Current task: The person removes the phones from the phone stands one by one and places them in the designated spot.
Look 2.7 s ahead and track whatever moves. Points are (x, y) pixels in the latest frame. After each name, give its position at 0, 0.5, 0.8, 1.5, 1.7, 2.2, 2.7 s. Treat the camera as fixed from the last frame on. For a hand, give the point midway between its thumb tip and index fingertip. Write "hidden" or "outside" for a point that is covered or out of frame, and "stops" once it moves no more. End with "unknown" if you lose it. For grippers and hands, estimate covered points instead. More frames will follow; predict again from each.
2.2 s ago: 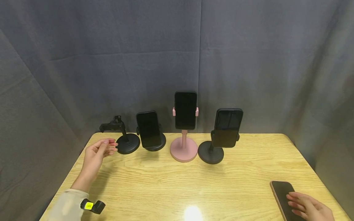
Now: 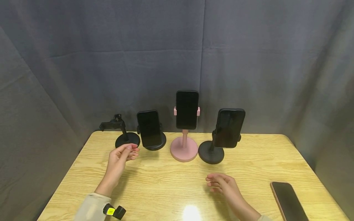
left hand: (137, 143) (138, 143) (138, 144) (136, 139) (136, 137) (135, 135) (138, 130)
right hand: (210, 170) (204, 167) (199, 165) (185, 157) (182, 153) (175, 143) (168, 133)

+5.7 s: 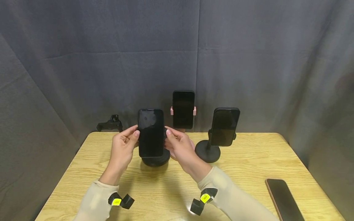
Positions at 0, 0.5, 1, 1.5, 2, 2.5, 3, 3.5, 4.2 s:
black smartphone: (151, 133) (157, 136) (167, 139) (175, 144) (181, 148) (187, 151) (190, 153) (193, 157) (191, 162)
black phone stand with round base: (154, 149) (159, 153) (167, 156) (175, 161) (181, 164) (186, 167) (189, 168) (191, 171) (189, 172)
left hand: (142, 127) (147, 130) (155, 134) (163, 137) (169, 140) (174, 144) (177, 144) (181, 149) (178, 154)
right hand: (166, 128) (171, 131) (181, 133) (189, 138) (195, 141) (199, 144) (203, 150) (206, 153) (203, 158)

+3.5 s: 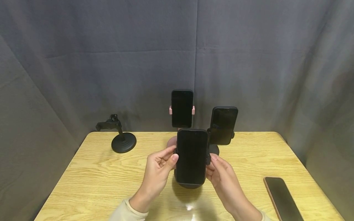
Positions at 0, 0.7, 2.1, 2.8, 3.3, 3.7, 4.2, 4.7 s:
black smartphone: (192, 156) (189, 161) (185, 169) (185, 171) stops
left hand: (179, 148) (177, 153) (174, 161) stops
right hand: (205, 152) (201, 157) (196, 163) (197, 163) (184, 164) (181, 162) (181, 166) (181, 166)

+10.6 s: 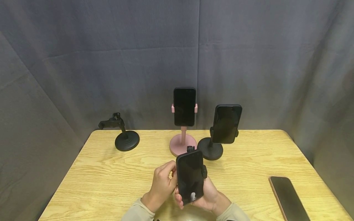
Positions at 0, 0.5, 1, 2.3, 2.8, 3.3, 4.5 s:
black smartphone: (190, 177) (190, 178) (187, 181) (197, 177) (215, 170) (233, 160) (236, 156)
right hand: (188, 169) (187, 175) (185, 175) (189, 167) (204, 164) (224, 152) (235, 146)

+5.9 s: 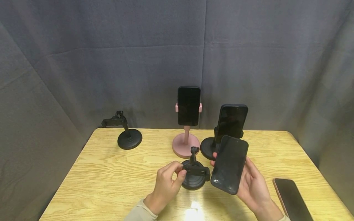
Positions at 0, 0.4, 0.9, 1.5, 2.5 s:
left hand: (185, 167) (187, 161) (189, 163) (193, 169) (190, 169)

